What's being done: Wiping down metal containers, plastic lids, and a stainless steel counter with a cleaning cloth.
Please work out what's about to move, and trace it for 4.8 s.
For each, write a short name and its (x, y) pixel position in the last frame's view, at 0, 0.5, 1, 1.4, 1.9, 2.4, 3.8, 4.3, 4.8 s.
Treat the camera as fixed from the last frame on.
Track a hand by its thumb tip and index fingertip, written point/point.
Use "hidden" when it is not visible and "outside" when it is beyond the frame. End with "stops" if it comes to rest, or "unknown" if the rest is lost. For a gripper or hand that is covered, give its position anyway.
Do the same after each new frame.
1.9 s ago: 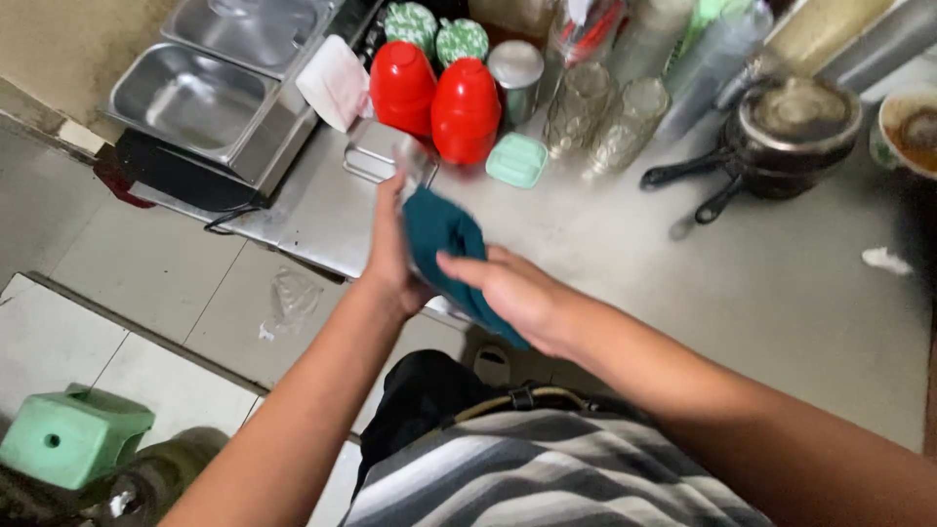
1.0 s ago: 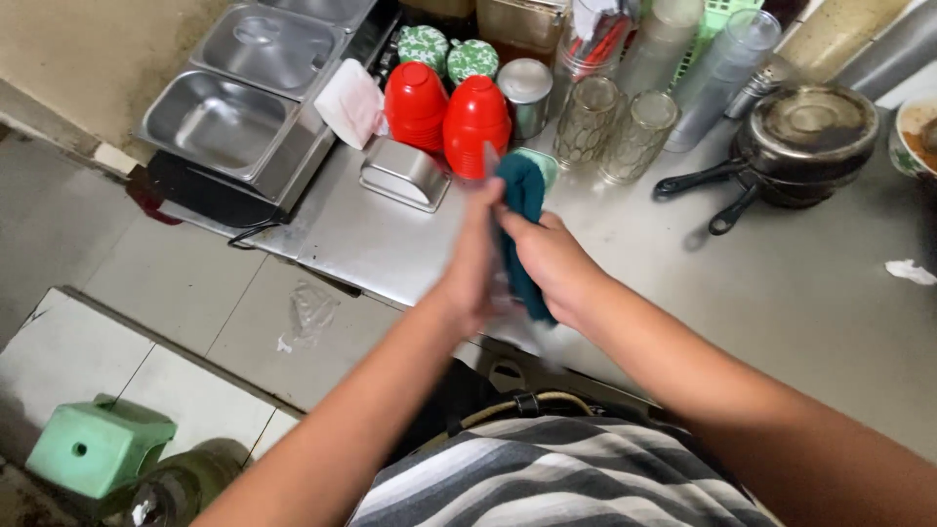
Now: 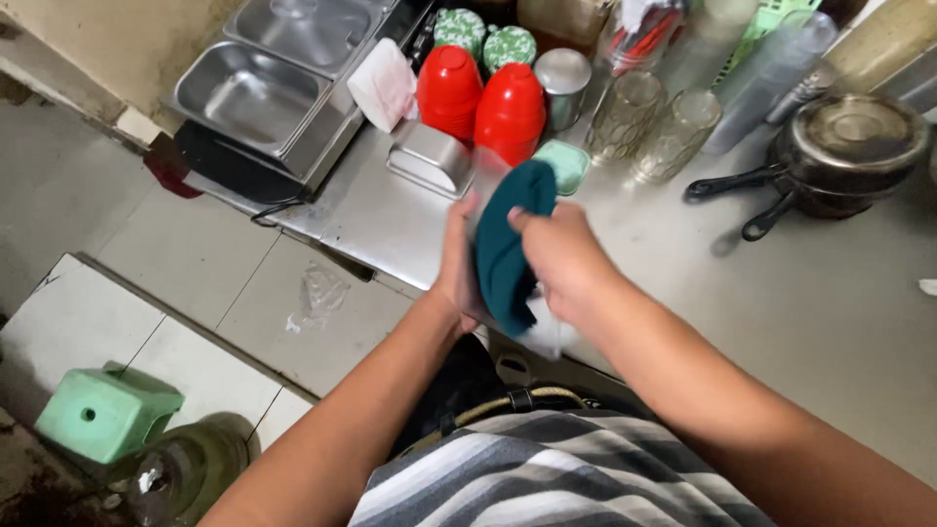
teal cleaning cloth: (508, 242) (457, 229) (455, 164) (429, 232) (502, 199) (590, 197) (461, 205) (420, 225) (430, 204)
clear plastic lid: (498, 256) (438, 238) (449, 259) (413, 257) (443, 201) (446, 213) (459, 220) (480, 211) (491, 238)
left hand: (465, 196)/(534, 213) (384, 160)/(465, 181) (416, 180)/(486, 203) (365, 182)/(436, 205) (370, 158)/(412, 191) (348, 180)/(384, 191) (353, 186)/(398, 194) (360, 187)/(403, 199) (381, 175)/(427, 199)
right hand: (511, 213)/(501, 223) (485, 266)/(455, 223) (445, 170)/(435, 168) (450, 256)/(442, 237) (470, 181)/(477, 174) (601, 158)/(577, 168) (438, 241)/(463, 201) (412, 265)/(436, 199) (393, 241)/(424, 196)

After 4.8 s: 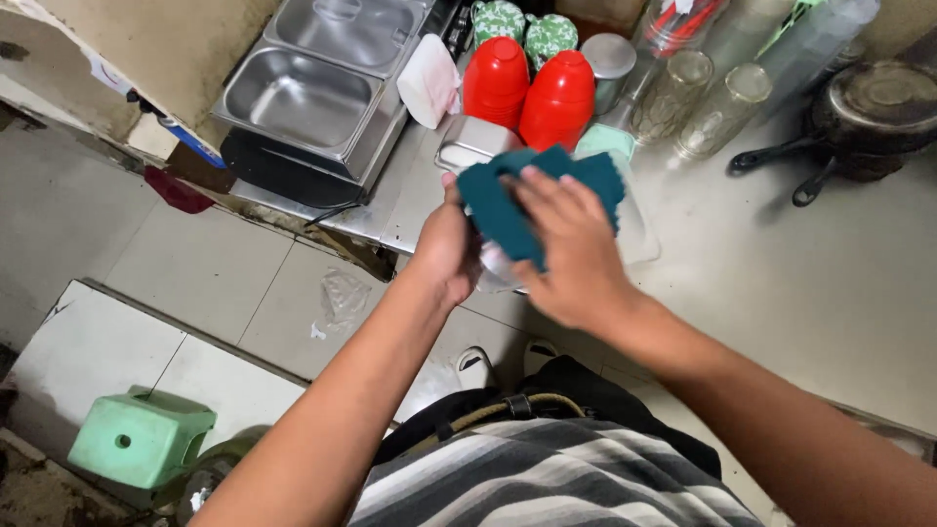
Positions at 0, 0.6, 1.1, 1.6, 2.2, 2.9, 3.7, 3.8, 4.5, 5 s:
teal cleaning cloth: (534, 198) (532, 198) (566, 191) (636, 233) (436, 168) (380, 166) (410, 144) (410, 137) (400, 183) (530, 219)
clear plastic lid: (564, 227) (550, 220) (547, 207) (476, 206) (338, 156) (308, 114) (313, 116) (316, 119) (305, 103) (305, 103)
left hand: (444, 176)/(492, 195) (451, 177)/(495, 193) (445, 166)/(488, 182) (359, 177)/(390, 203) (240, 87)/(261, 105) (232, 91)/(241, 95) (254, 91)/(247, 94) (258, 94)/(251, 94) (310, 103)/(299, 101) (526, 199)/(515, 218)
right hand: (501, 239)/(523, 190) (511, 260)/(515, 217) (559, 260)/(545, 206) (600, 155)/(579, 157) (415, 115)/(408, 135) (369, 114)/(375, 138) (392, 88)/(415, 102) (396, 77)/(416, 95) (409, 134)/(408, 149) (542, 209)/(532, 224)

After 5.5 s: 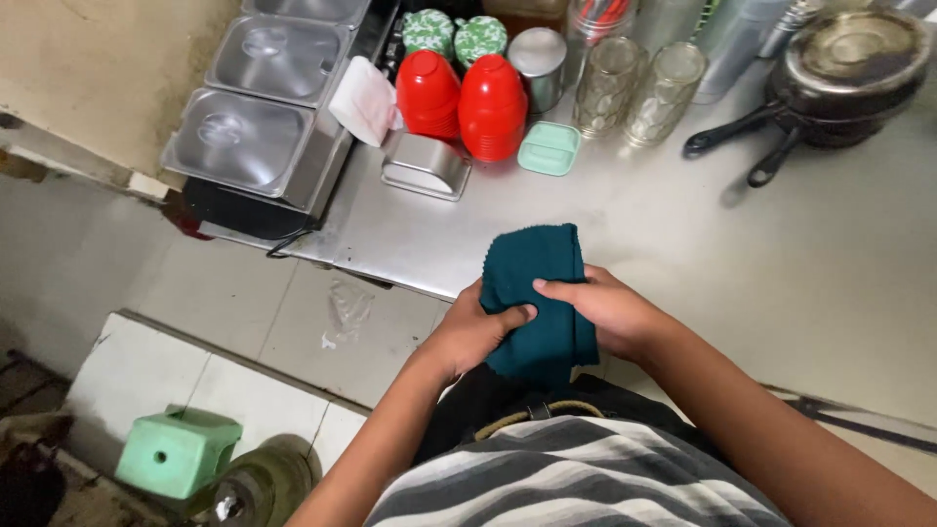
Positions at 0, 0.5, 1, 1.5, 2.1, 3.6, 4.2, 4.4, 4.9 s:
teal cleaning cloth: (537, 300) (575, 355) outside (737, 282) (763, 271) (565, 233) (478, 220) (416, 326) (403, 283)
left hand: (530, 311)/(520, 282) (562, 347)/(560, 332) (582, 321)/(581, 325) (644, 357)/(630, 373) (603, 407)/(590, 426) (491, 435)/(483, 447) (480, 329)/(477, 341) (491, 353)/(484, 364) (388, 305)/(399, 304)
right hand: (540, 282)/(528, 277) (589, 352)/(583, 331) outside (766, 316)/(750, 285) (760, 298)/(759, 273) (562, 254)/(562, 232) (492, 240)/(484, 222) (437, 294)/(422, 282) (403, 279)/(394, 273)

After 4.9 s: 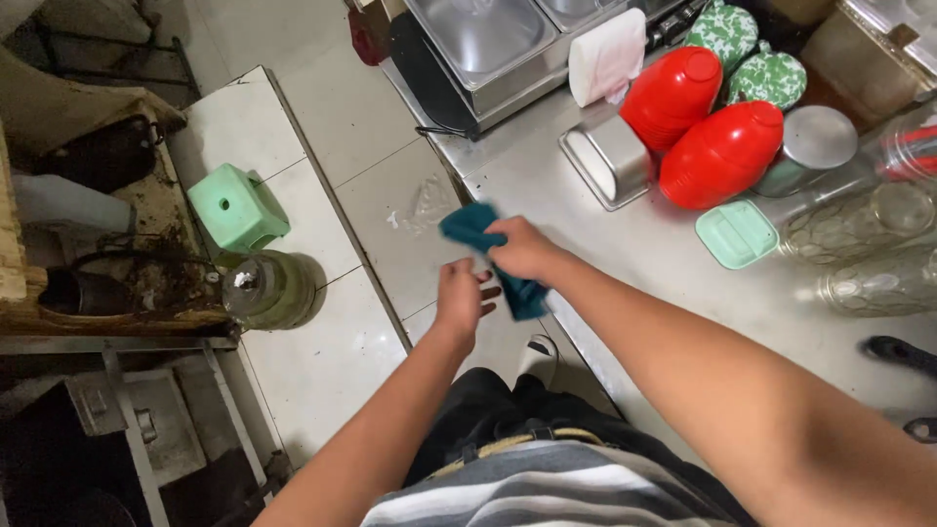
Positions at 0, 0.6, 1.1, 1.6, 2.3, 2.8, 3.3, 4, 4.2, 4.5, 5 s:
teal cleaning cloth: (493, 252) (477, 205) (830, 315) (650, 356) (702, 408) (693, 394) outside (775, 454) (727, 430) (744, 520) outside
left hand: (469, 263)/(476, 267) (461, 270)/(473, 273) (543, 268)/(556, 284) (482, 361)/(489, 368) (560, 334)/(564, 343) (663, 373)/(656, 382) (683, 383)/(676, 399) (681, 317)/(683, 359) (744, 377)/(709, 395) (723, 470)/(712, 458) (761, 489)/(716, 493)
right hand: (497, 250)/(491, 237) (497, 221)/(476, 202) (823, 325)/(842, 301) (686, 361)/(686, 325) (742, 430)/(756, 406) (715, 454)/(714, 416) outside (800, 431)/(806, 418) (749, 426)/(752, 410) (777, 521)/(746, 494) outside

